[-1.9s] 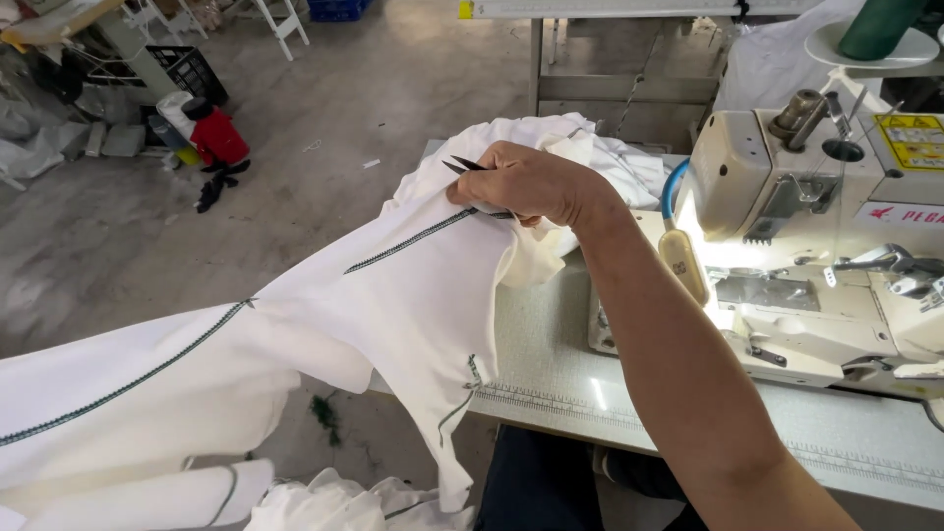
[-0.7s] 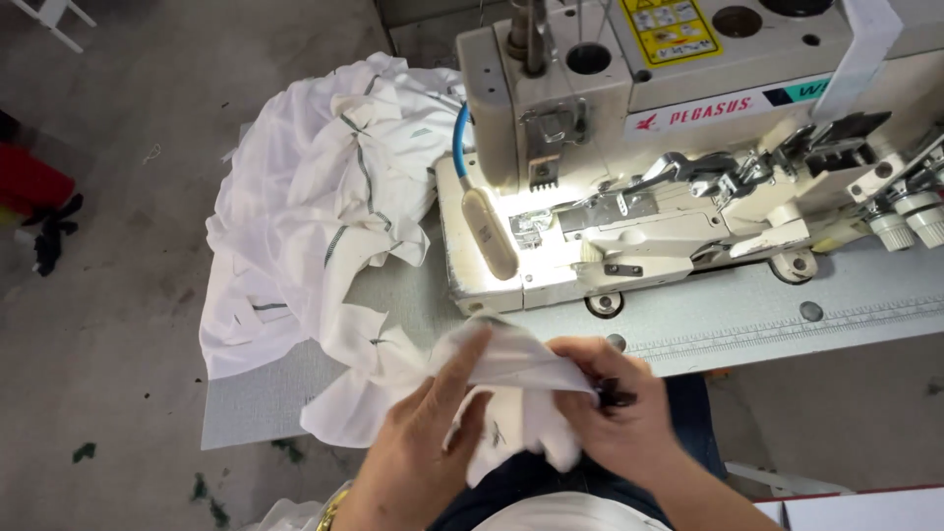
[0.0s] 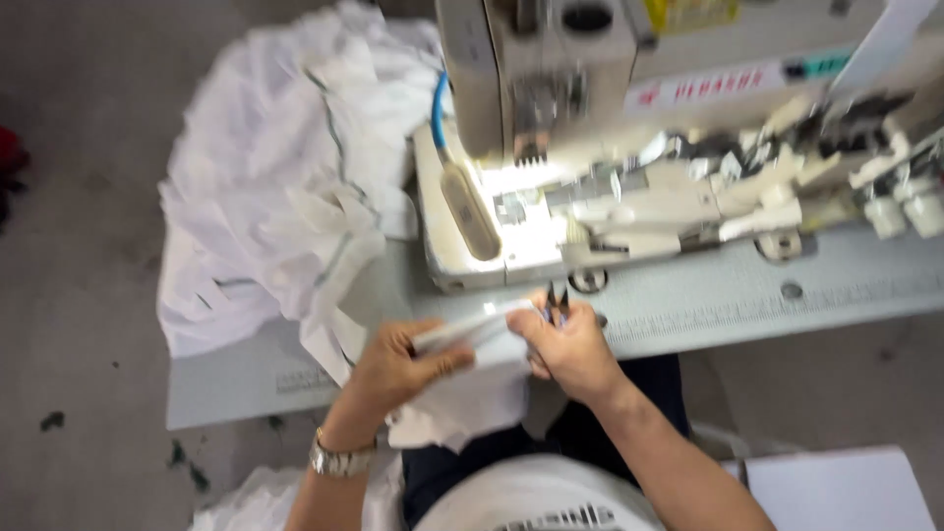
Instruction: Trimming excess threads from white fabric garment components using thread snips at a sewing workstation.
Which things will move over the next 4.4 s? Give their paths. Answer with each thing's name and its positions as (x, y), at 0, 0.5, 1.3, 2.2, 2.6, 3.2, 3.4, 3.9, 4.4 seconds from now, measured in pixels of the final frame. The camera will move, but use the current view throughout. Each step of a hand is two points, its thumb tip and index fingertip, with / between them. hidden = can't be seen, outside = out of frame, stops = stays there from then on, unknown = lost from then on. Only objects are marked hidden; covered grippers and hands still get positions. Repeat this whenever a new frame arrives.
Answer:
thread snips with dark blue handles: (556, 308) (552, 314) (536, 356) (538, 347) (543, 347) (541, 347) stops
white garment piece with green stitching: (465, 369) (474, 356) (482, 357) stops
left hand: (481, 355)/(465, 358) (500, 342)/(492, 340) (482, 322)/(489, 346) (495, 345)/(488, 354) (495, 341)/(492, 348) (495, 337)/(490, 349) (502, 342)/(495, 348) stops
right hand: (510, 310)/(524, 333) (507, 310)/(505, 318) (519, 357)/(510, 343) (519, 340)/(516, 335) (527, 334)/(521, 340) (521, 335)/(515, 338) stops

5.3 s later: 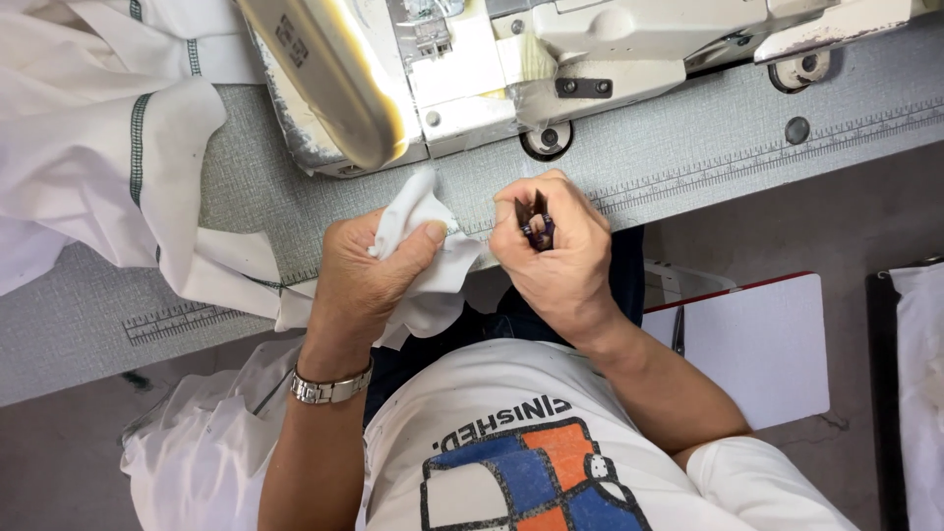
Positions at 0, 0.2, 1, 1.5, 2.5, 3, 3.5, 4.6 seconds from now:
thread snips with dark blue handles: (535, 226) (495, 255) (496, 246) (508, 256) (523, 265) (521, 247) (496, 257) (510, 260)
white garment piece with green stitching: (420, 254) (415, 253) (421, 253) (424, 253) (429, 277) (426, 270) (421, 267) (434, 268)
left hand: (429, 236)/(425, 247) (427, 232)/(424, 245) (430, 233)/(426, 245) (431, 237)/(426, 251) (461, 308)/(415, 182) (457, 260)/(448, 246) (453, 247)/(447, 246) (448, 240)/(443, 253)
right hand: (508, 201)/(504, 200) (469, 249)/(462, 240) (471, 235)/(466, 250) (475, 226)/(469, 224) (471, 288)/(472, 288) (477, 248)/(492, 211) (471, 254)/(462, 246) (481, 238)/(481, 228)

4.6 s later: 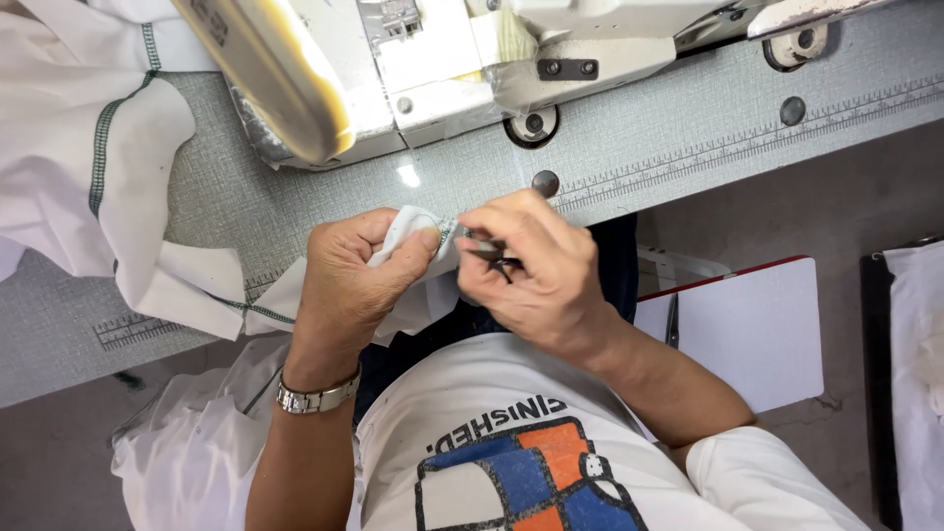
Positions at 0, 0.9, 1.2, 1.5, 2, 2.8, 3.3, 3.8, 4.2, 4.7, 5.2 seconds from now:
thread snips with dark blue handles: (491, 254) (477, 251) (478, 249) (506, 238) (525, 225) (470, 275) (445, 350) (464, 310) (483, 284) (482, 301) (442, 302)
white garment piece with green stitching: (415, 263) (408, 257) (408, 258) (414, 259) (415, 260) (379, 319) (380, 285) (374, 291) (375, 290) (374, 291) (366, 265)
left hand: (428, 234)/(423, 247) (423, 228)/(416, 249) (427, 228)/(418, 252) (432, 230)/(421, 253) (432, 237)/(427, 250) (380, 309)/(390, 330) (376, 305)/(386, 289) (391, 304)/(405, 294) (370, 306)/(389, 304) (384, 302)/(391, 296) (358, 278)/(366, 279)
right hand: (461, 232)/(459, 220) (447, 249)/(447, 248) (448, 243)/(450, 246) (469, 233)/(474, 224) (480, 221)/(474, 180) (412, 314)/(409, 297) (401, 307)/(392, 310) (420, 274)/(414, 285) (442, 261)/(441, 273) (435, 284)/(428, 294) (421, 305)/(404, 293)

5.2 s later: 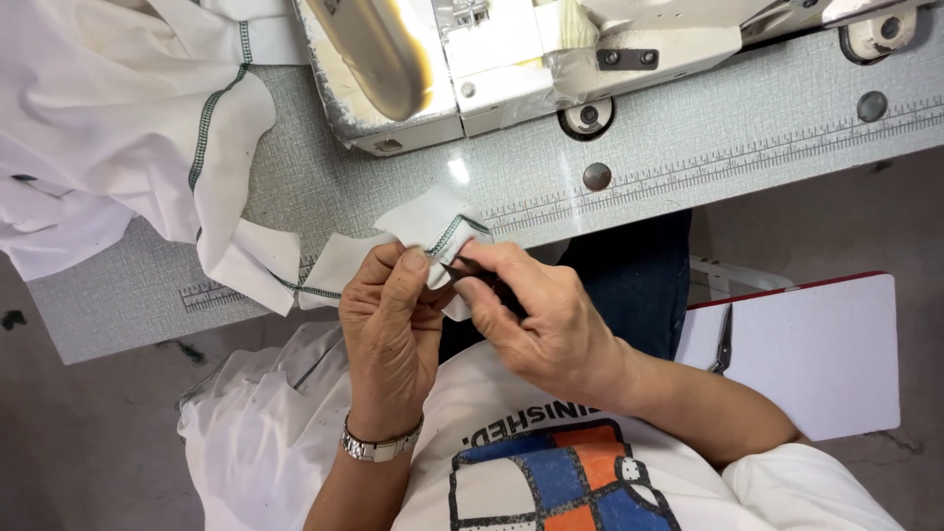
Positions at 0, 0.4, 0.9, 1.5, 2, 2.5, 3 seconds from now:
thread snips with dark blue handles: (487, 280) (479, 274) (520, 256) (493, 278) (493, 282) (499, 277) (556, 264)
left hand: (408, 258)/(415, 260) (420, 256)/(420, 269) (439, 264)/(439, 276) (433, 262)/(434, 274) (442, 268)/(441, 280) (445, 276)/(448, 284) (427, 280)/(432, 279)
right hand: (467, 281)/(451, 270) (461, 269)/(444, 262) (490, 253)/(486, 250) (471, 272)/(455, 267) (463, 274)/(452, 275) (462, 265)/(458, 265) (506, 246)/(499, 245)

